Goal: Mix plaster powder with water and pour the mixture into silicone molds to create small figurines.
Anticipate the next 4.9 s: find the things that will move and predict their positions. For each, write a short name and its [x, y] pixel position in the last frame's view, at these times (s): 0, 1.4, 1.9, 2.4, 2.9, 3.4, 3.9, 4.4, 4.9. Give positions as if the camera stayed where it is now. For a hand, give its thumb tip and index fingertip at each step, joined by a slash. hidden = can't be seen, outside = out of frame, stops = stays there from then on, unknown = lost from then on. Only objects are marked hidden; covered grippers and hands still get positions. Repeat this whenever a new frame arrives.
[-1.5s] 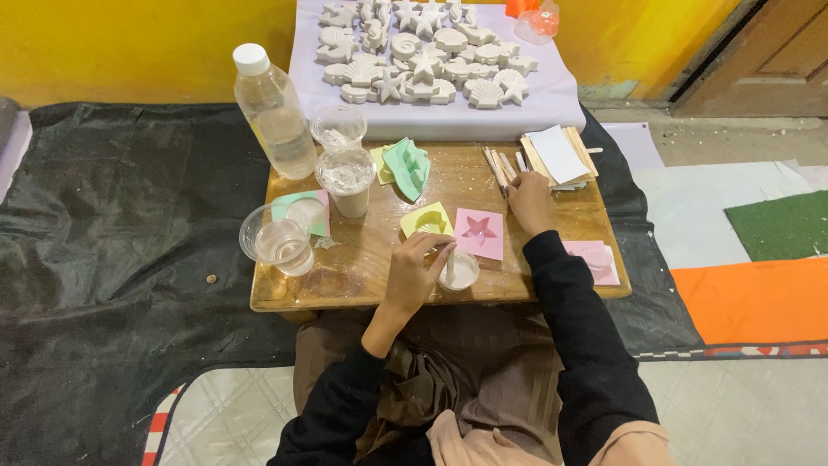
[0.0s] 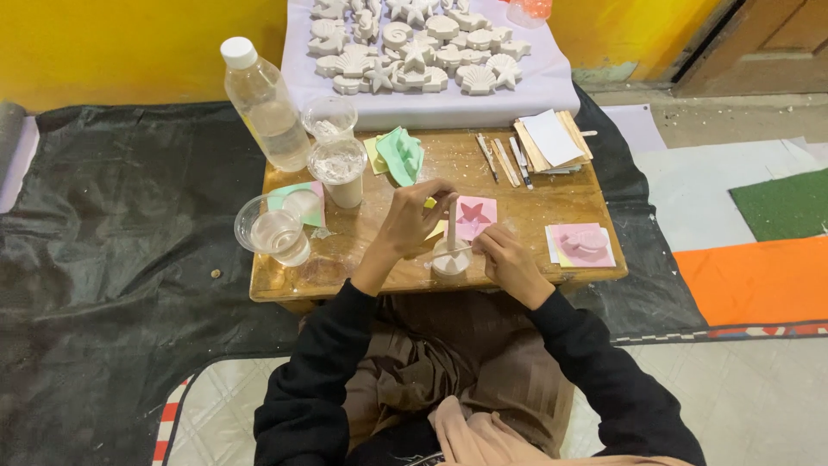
thin wooden stick: [453, 252] [462, 244] [461, 222] [456, 235] [454, 250] [457, 233] [451, 248] [454, 231] [455, 247]
left hand: [455, 196]/[460, 196] [441, 208]/[455, 207] [453, 198]/[460, 204] [443, 186]/[452, 196] [437, 179]/[444, 195] [429, 188]/[430, 201] [439, 187]/[439, 201] [442, 188]/[444, 203] [427, 178]/[433, 191]
right hand: [488, 249]/[478, 242] [482, 230]/[476, 238] [478, 218]/[468, 227] [480, 223]/[473, 231] [472, 233]/[469, 243] [475, 221]/[470, 232] [479, 231]/[468, 241] [476, 218]/[469, 227] [479, 231]/[475, 239]

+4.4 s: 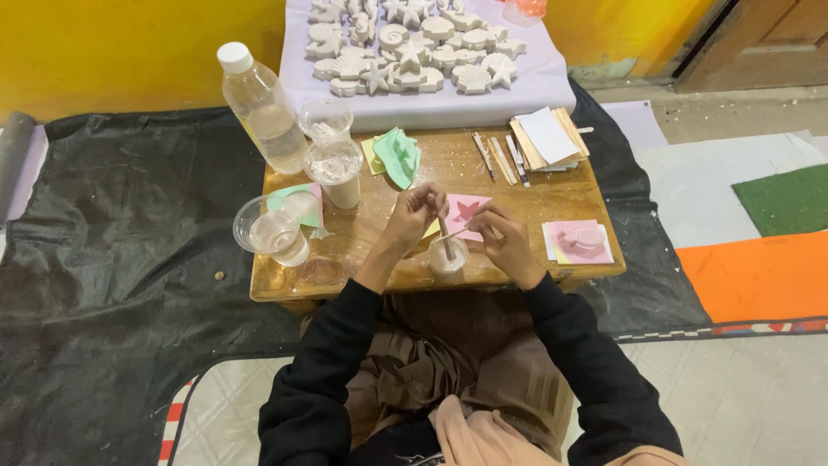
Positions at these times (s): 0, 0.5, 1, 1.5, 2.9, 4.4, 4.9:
flat stirring stick with dark end: [442, 229] [438, 224] [426, 222] [424, 238] [434, 237] [446, 186] [560, 128]
thin wooden stick: [453, 234] [455, 250] [458, 232] [472, 251] [483, 251] [499, 138] hidden
slim plaster-stained tool: [484, 155] [484, 155] [484, 155] [484, 155] [484, 155] [484, 155] [502, 122]
left hand: [440, 192]/[442, 207] [425, 182]/[431, 195] [398, 197]/[408, 199] [397, 223]/[397, 224] [423, 213]/[418, 210] [441, 218]/[438, 204] [502, 149]/[492, 132]
right hand: [475, 221]/[468, 230] [479, 234]/[475, 241] [472, 240]/[472, 236] [481, 264]/[484, 268] [499, 262]/[493, 267] [492, 159]/[497, 158] [562, 158]/[561, 158]

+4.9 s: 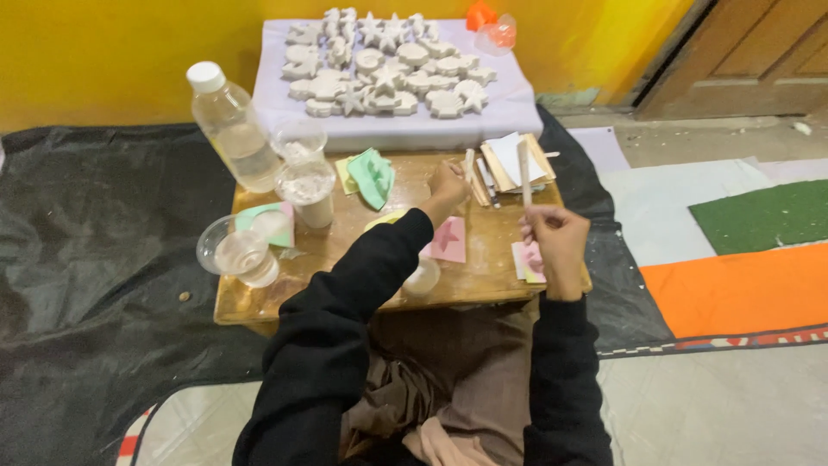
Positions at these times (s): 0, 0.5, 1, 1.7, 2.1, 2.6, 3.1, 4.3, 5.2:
small clear plastic mixing cup: [422, 276] [422, 276] [422, 276] [419, 308] stops
flat stirring stick with dark end: [525, 181] [528, 204] [445, 293] [419, 325] [423, 325] [416, 315] [425, 318] [421, 322] [415, 313]
left hand: [470, 192]/[460, 175] [477, 183]/[472, 171] [382, 339]/[375, 298] [419, 346]/[397, 308] stops
right hand: [528, 212]/[527, 211] [559, 215]/[555, 217] [460, 286]/[464, 289] [412, 319]/[409, 323] [427, 316]/[421, 325] [422, 305]/[411, 310] [435, 310]/[423, 317] [430, 314]/[420, 322] [421, 302]/[409, 307]

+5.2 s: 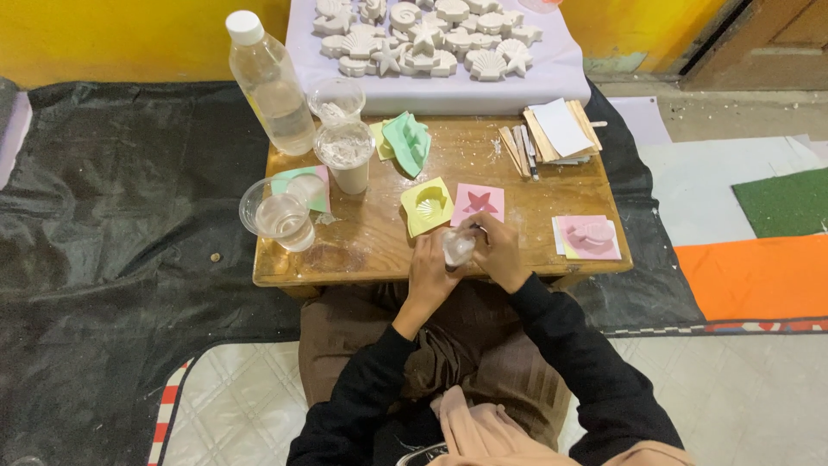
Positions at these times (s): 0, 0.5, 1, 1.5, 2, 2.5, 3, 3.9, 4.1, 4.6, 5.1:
left hand: [465, 266]/[449, 234] [467, 265]/[452, 238] [461, 270]/[456, 238] [474, 279]/[465, 249] [473, 269]/[464, 241] [474, 274]/[464, 247] [471, 270]/[461, 243] [470, 271]/[457, 242] stops
right hand: [472, 226]/[462, 229] [491, 227]/[481, 230] [472, 236]/[463, 241] [484, 236]/[473, 239] [471, 237]/[459, 243] [471, 236]/[456, 241] [477, 235]/[464, 239] [466, 236]/[453, 236] [477, 236]/[465, 234] [471, 241]/[463, 243] [472, 247]/[462, 247]

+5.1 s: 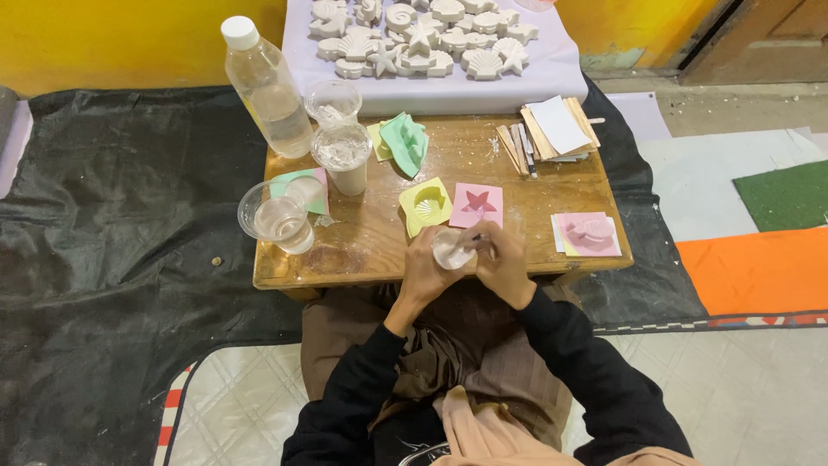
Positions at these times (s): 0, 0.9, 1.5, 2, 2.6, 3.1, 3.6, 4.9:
small clear plastic mixing cup: [452, 250] [424, 189] [413, 189] [415, 186] [419, 188] [419, 187] [396, 190] [388, 200]
flat stirring stick with dark end: [466, 242] [445, 178] [433, 179] [437, 179] [449, 178] [446, 181] [472, 172] [433, 200]
left hand: [470, 264]/[454, 237] [412, 201]/[421, 175] [389, 203]/[405, 180] [385, 198]/[403, 175] [390, 193]/[407, 173] [391, 192]/[407, 171] [392, 211]/[391, 184] [410, 214]/[390, 181]
right hand: [474, 241]/[465, 241] [453, 173]/[451, 172] [439, 176]/[434, 173] [444, 176]/[438, 174] [457, 174]/[452, 170] [462, 174]/[454, 173] [491, 164]/[494, 164] [444, 189]/[434, 193]

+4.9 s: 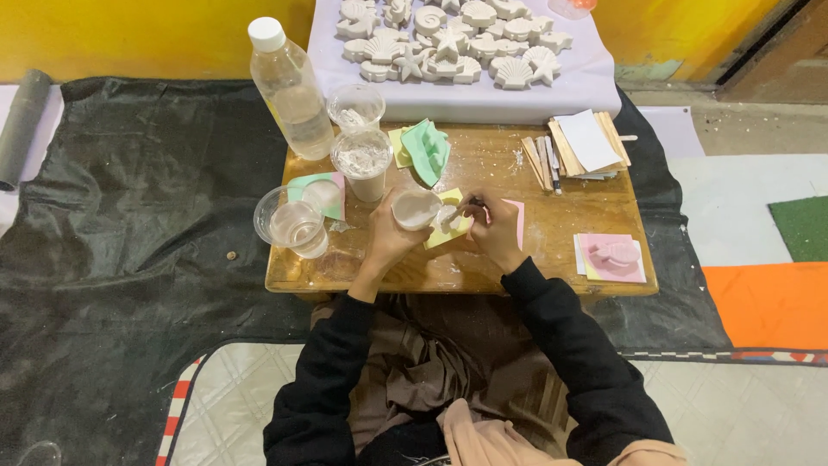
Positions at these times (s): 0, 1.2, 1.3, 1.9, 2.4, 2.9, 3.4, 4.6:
small clear plastic mixing cup: [414, 210] [422, 202] [425, 202] [432, 204] [470, 207] [490, 209] [494, 212] [501, 216]
flat stirring stick with dark end: [461, 212] [485, 186] [483, 187] [491, 186] [566, 188] [539, 209] [534, 216] [536, 233]
left hand: [435, 225]/[417, 191] [440, 229]/[421, 188] [443, 232]/[427, 188] [428, 231]/[426, 192] [461, 234]/[464, 196] [467, 226]/[483, 197] [474, 224]/[492, 197] [475, 216]/[507, 191]
right hand: [472, 201]/[462, 205] [512, 172]/[516, 160] [511, 170]/[514, 154] [503, 167]/[507, 142] [591, 183]/[597, 175] [558, 209]/[563, 205] [539, 217]/[539, 216] [541, 232]/[543, 230]

